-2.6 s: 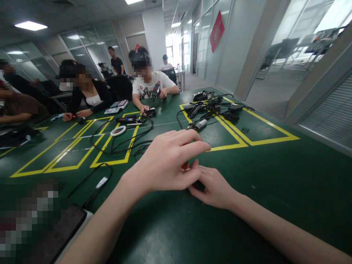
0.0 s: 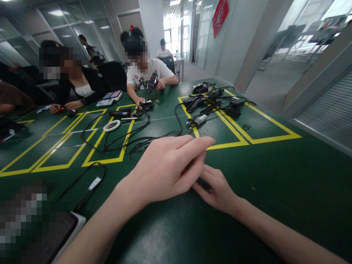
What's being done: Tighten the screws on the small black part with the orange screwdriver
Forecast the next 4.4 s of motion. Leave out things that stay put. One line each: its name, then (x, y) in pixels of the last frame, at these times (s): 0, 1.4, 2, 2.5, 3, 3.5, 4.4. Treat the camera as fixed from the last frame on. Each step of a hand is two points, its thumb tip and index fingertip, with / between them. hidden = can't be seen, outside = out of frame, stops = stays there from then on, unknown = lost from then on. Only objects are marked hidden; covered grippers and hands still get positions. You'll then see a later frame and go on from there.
orange-handled screwdriver: hidden hidden hidden (185, 169) (185, 167) (184, 150) hidden
small black part with metal body and stem: (203, 183) (204, 182) (202, 182) (206, 184) (202, 182) (196, 183) (196, 184)
left hand: (201, 155)/(212, 147) (196, 151)/(208, 143) (193, 150)/(204, 145) (198, 158)/(205, 153) (201, 158)/(208, 147) (194, 155)/(209, 151) (194, 157)/(211, 152)
right hand: (190, 180)/(185, 178) (189, 179)/(185, 180) (189, 180)/(188, 182) (190, 180)/(187, 180) (190, 180)/(187, 180) (185, 185)/(183, 180) (185, 184)/(183, 180)

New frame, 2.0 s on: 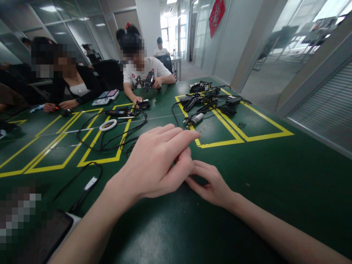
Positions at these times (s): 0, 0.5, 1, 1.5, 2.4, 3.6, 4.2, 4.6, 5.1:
orange-handled screwdriver: hidden (180, 167) (180, 165) (180, 148) hidden (184, 140) hidden hidden hidden
small black part with metal body and stem: (199, 180) (202, 181) (198, 179) (193, 181) stops
left hand: (188, 147)/(199, 143) (193, 155)/(200, 150) (196, 155)/(203, 144) (189, 153)/(205, 148) (189, 155)/(206, 150) (191, 150)/(205, 144) (190, 150)/(199, 147) (190, 150)/(202, 145) (193, 151)/(203, 146)

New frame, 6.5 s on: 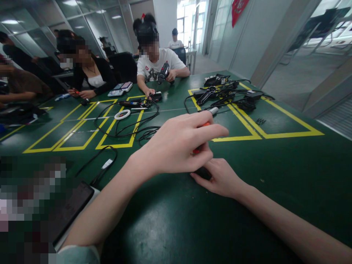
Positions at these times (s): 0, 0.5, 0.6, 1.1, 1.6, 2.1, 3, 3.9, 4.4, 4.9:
orange-handled screwdriver: (201, 147) (204, 146) (203, 145) (199, 146) (196, 151) (197, 152) (198, 154) (197, 154) (197, 154) (198, 150)
left hand: (206, 140)/(222, 139) (210, 142)/(227, 133) (213, 144)/(222, 135) (208, 139)/(220, 136) (204, 141)/(222, 138) (204, 140)/(225, 136) (207, 144)/(228, 138) (205, 140)/(222, 138) (207, 141)/(222, 137) (206, 140)/(225, 135)

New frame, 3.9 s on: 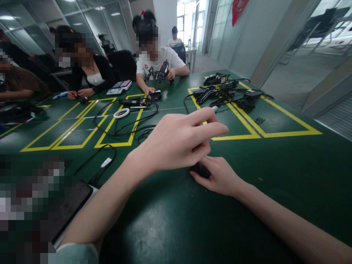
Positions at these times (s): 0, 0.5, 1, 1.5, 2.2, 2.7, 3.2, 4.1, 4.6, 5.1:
left hand: (204, 138)/(221, 136) (206, 139)/(222, 135) (205, 138)/(224, 133) (204, 136)/(224, 131) (204, 140)/(225, 134) (205, 140)/(227, 134) (205, 138)/(229, 131) (205, 138)/(223, 134) (206, 139)/(226, 135) (203, 133)/(221, 133)
right hand: (193, 171)/(194, 169) (193, 170)/(194, 169) (193, 170)/(194, 169) (193, 170)/(193, 168) (193, 170)/(195, 170) (193, 170)/(195, 170) (193, 170)/(195, 170) (195, 169)/(194, 168) (195, 170)/(195, 166) (194, 169)/(192, 159)

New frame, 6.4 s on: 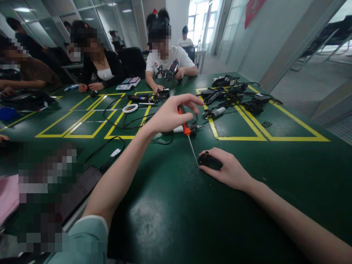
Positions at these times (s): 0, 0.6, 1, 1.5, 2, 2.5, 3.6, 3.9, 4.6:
orange-handled screwdriver: (188, 133) (183, 160) (183, 158) (177, 165) stops
small black part with metal body and stem: (210, 161) (222, 163) (224, 158) (229, 154) (229, 152) (226, 147) (208, 156) (228, 154) (350, 168)
small black cover piece: hidden hidden (198, 162) (195, 155) (201, 155) (196, 152) (191, 143) hidden hidden
left hand: (188, 118)/(204, 109) (196, 152)/(204, 150) (195, 151)/(203, 150) (193, 161)/(200, 154) (201, 163)/(207, 155) (195, 158)/(203, 152) (193, 144)/(195, 146) stops
right hand: (201, 165)/(199, 159) (220, 168)/(208, 155) (220, 161)/(218, 159) (223, 153)/(223, 152) (221, 153)/(228, 149) (222, 151)/(232, 151) (198, 163)/(194, 152) (217, 158)/(214, 154) outside/(351, 148)

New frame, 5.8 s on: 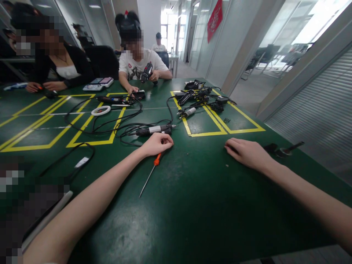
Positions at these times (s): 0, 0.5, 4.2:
right hand: (225, 148)/(225, 150) (210, 146)/(208, 146) unknown

